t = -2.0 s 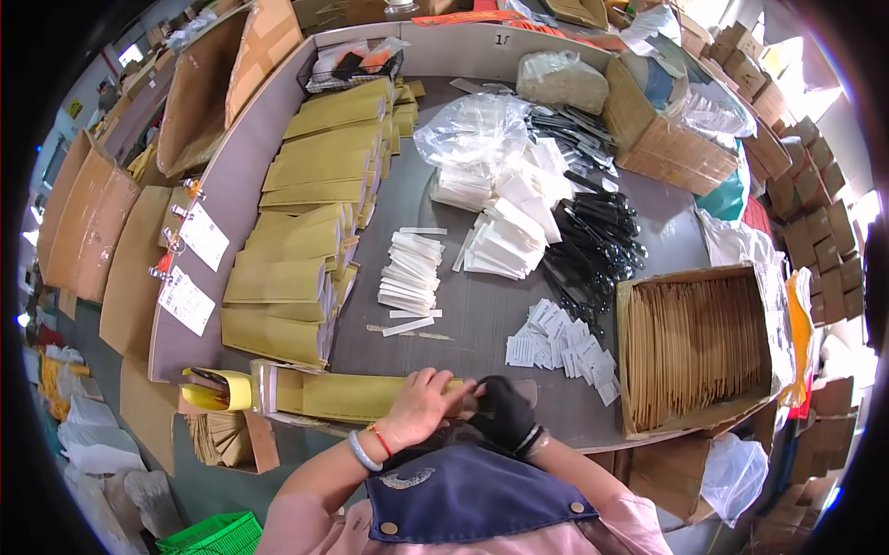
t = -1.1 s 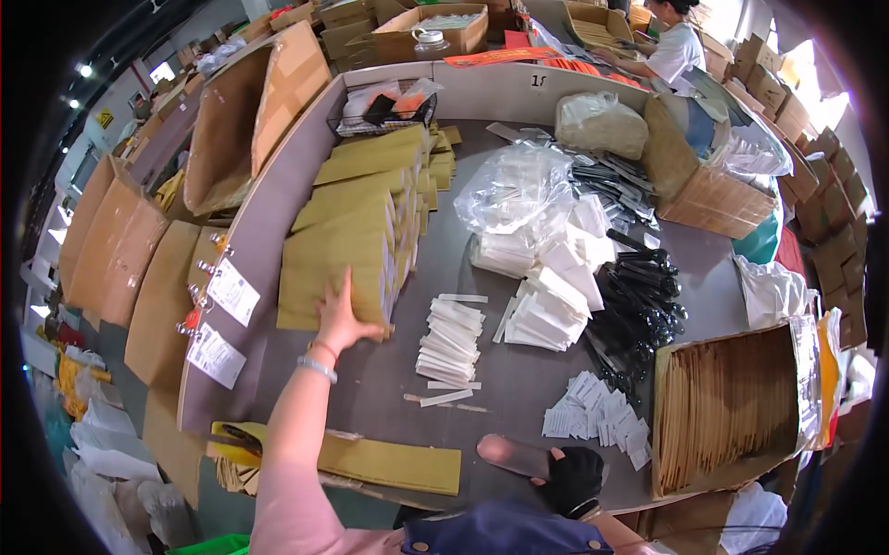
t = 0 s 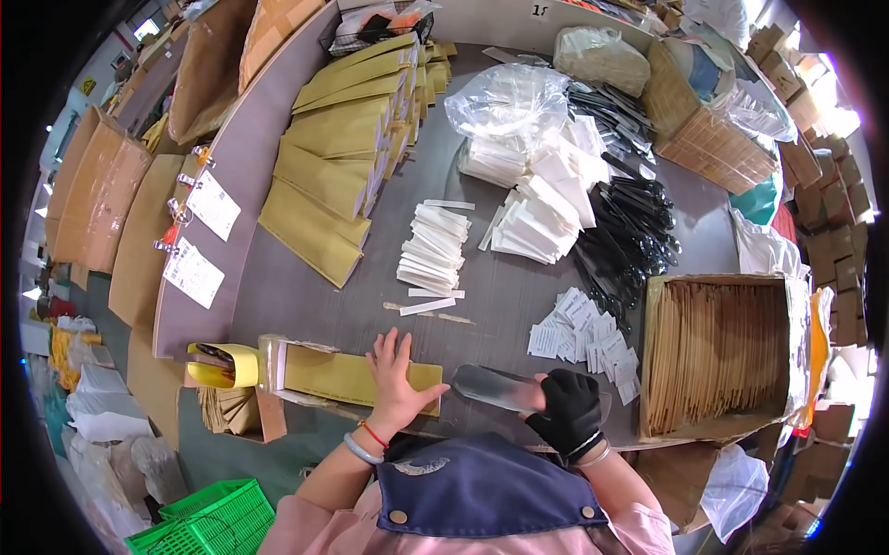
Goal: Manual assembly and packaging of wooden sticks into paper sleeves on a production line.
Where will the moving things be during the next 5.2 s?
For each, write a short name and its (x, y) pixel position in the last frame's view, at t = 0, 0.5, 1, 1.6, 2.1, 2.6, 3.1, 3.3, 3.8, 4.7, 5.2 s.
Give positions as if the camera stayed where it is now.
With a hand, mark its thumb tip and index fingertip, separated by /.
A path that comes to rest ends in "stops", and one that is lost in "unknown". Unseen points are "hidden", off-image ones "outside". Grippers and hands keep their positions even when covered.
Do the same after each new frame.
yellow-brown paper sleeve: (358, 379) (358, 379) (358, 379) (358, 379) (358, 379) (358, 379) (358, 379) (358, 379) (358, 379) (362, 379) (396, 383)
stack of white napkins: (536, 218) (536, 218) (548, 211) (500, 285) (496, 305) stops
white napkin with thin packet: hidden hidden hidden hidden (473, 353) (468, 350) (480, 397) (480, 397) (480, 397) (480, 397) hidden
wooden chopsticks with black spoon: hidden hidden hidden hidden hidden hidden (647, 267) (620, 249) (641, 266) (529, 384) (494, 394)
small printed white packet: hidden hidden hidden hidden hidden hidden hidden (544, 340) (522, 380) (491, 401) hidden
left hand: (444, 388)/(407, 337) (431, 347)/(421, 312) (426, 314)/(422, 309) (419, 317)/(415, 314) (453, 355)/(449, 350) (460, 356)/(459, 345) (507, 387)/(517, 363) (534, 363)/(545, 335) (514, 379)/(515, 370) (430, 416)/(433, 375) (465, 416)/(475, 372)
right hand: (528, 417)/(541, 380) (489, 347)/(504, 295) (539, 247)/(554, 212) (525, 295)/(526, 274) (671, 353)/(678, 345) (676, 377)/(681, 376) (654, 315)/(662, 306) (624, 281)/(639, 272) (632, 320)/(653, 308) (565, 399)/(561, 384) (519, 399)/(512, 381)

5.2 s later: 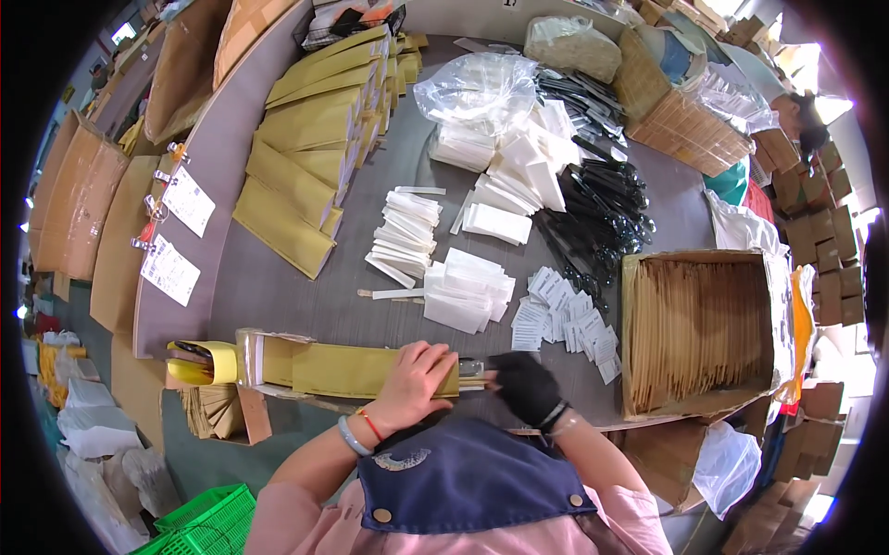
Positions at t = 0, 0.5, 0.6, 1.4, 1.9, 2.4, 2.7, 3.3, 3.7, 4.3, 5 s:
clear plastic loading guide: (475, 377) (479, 377) (486, 367) (434, 372) (468, 378) stops
yellow-brown paper sleeve: (372, 372) (367, 375) (340, 348) (296, 275) stops
white napkin with thin packet: hidden hidden hidden hidden (391, 299) (444, 315) (447, 317) (448, 320) (462, 379) stops
wooden chopsticks with black spoon: hidden hidden hidden hidden hidden (697, 314) (603, 335) (571, 243) (565, 245) (584, 231) (468, 375)
small printed white packet: hidden hidden hidden hidden hidden hidden hidden hidden (524, 337) (470, 365) (444, 386)
left hand: (445, 404)/(452, 358) (443, 389)/(459, 376) (417, 370)/(433, 357) (415, 367)/(392, 322) (380, 304)/(378, 302) (437, 321)/(440, 307) (436, 326)/(442, 308) (434, 331)/(433, 320) (499, 361)/(503, 337) (463, 365)/(465, 350) (415, 407)/(410, 365)
right hand: (498, 384)/(490, 365) (491, 400)/(498, 360) (517, 393)/(531, 352) (447, 400)/(453, 358) (641, 362)/(652, 354) (670, 363)/(673, 359) (580, 368)/(578, 367) (579, 287)/(592, 283) (575, 289)/(590, 282) (577, 296)/(597, 285) (522, 388)/(514, 367)

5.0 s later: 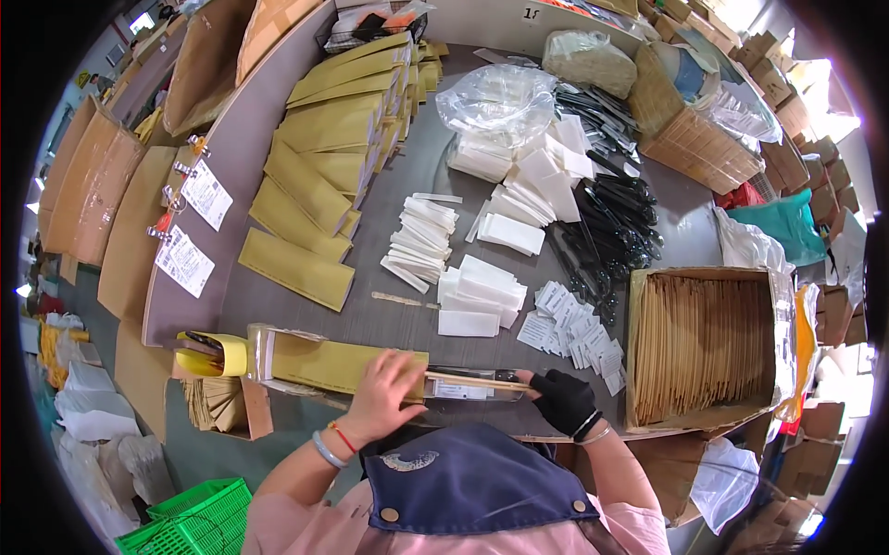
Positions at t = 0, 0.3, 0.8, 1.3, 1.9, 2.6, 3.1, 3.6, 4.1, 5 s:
clear plastic loading guide: (476, 386) (472, 382) (482, 383) (495, 372) (447, 375) (538, 378) stops
yellow-brown paper sleeve: (349, 366) (364, 371) (385, 372) (293, 258) stops
white napkin with thin packet: hidden hidden hidden hidden hidden (407, 301) (465, 326) (468, 326) (483, 382) (483, 382)
wooden chopsticks with black spoon: hidden hidden hidden hidden hidden hidden hidden hidden (716, 326) (633, 279)
left hand: (423, 410)/(420, 368) (439, 408)/(443, 363) (456, 399)/(476, 371) (406, 357)/(395, 320) (415, 352)/(403, 309) (390, 309)/(388, 300) (437, 334)/(431, 329) (456, 341)/(456, 324) (467, 386)/(470, 373) (522, 343)/(529, 325)
right hand: (528, 396)/(521, 374) (497, 394)/(487, 376) (483, 395)/(490, 367) (524, 397)/(544, 362) (448, 393)/(456, 353) (696, 333)/(714, 335) (666, 343)/(688, 335) (677, 367)/(682, 367) (696, 368)/(703, 360) (642, 321)/(643, 317)

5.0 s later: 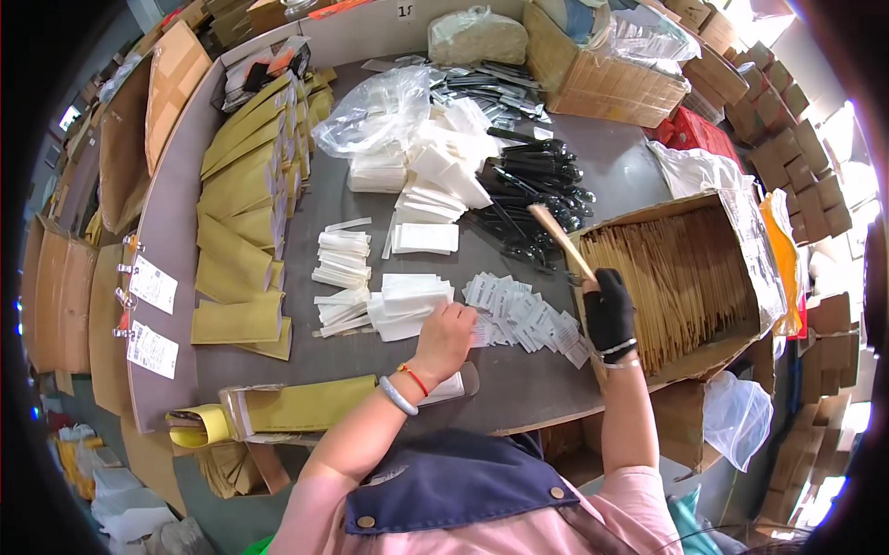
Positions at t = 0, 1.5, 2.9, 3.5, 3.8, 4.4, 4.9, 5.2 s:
clear plastic loading guide: (458, 380) (430, 389) (418, 394) (447, 387) stops
yellow-brown paper sleeve: (314, 407) (348, 400) (242, 349) stops
white napkin with thin packet: hidden hidden hidden (416, 328) (417, 329) (442, 386) (438, 392) (438, 392)
small printed white packet: hidden hidden hidden hidden hidden hidden (493, 301) (468, 322)
left hand: (471, 340)/(471, 321) (418, 398)/(424, 375) (377, 371)/(354, 340) (379, 337)/(374, 335) (398, 348)/(395, 345) (428, 386)/(430, 369) (483, 320)/(491, 293) (457, 346)/(459, 312)
right hand: (588, 286)/(589, 281) (433, 404)/(434, 373) (425, 404)/(420, 366) (654, 317)/(665, 312) (664, 321)/(669, 316) (546, 256)/(562, 248) (531, 267)/(547, 256) (548, 275)/(567, 261)

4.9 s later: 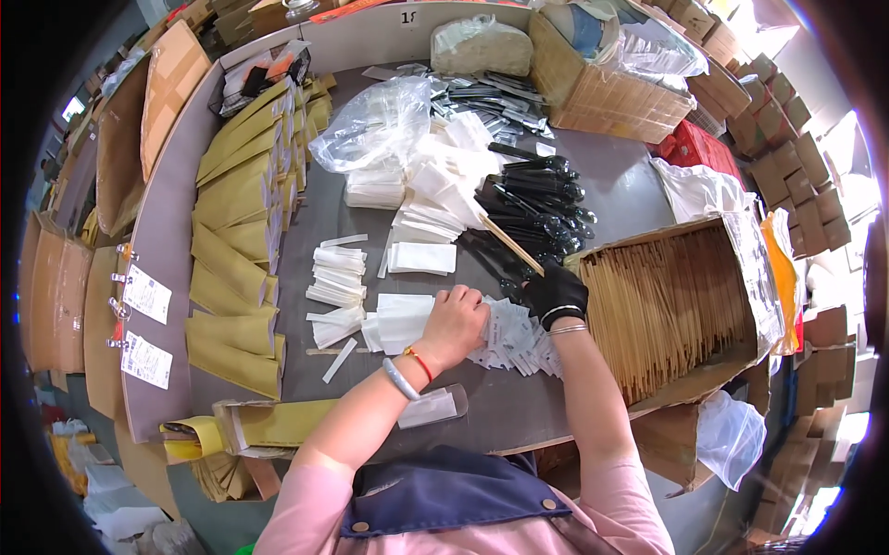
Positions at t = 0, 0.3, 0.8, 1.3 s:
wooden chopsticks with black spoon: (513, 246) (532, 241) (433, 393) (430, 407)
small printed white packet: (486, 322) (462, 345) (424, 415) hidden
left hand: (476, 341)/(485, 314) (450, 368)/(452, 335) (408, 448)/(413, 421) (384, 440)/(372, 400)
right hand: (526, 287)/(542, 275) (543, 297)/(563, 282) (476, 413)/(481, 387) (480, 404)/(459, 389)

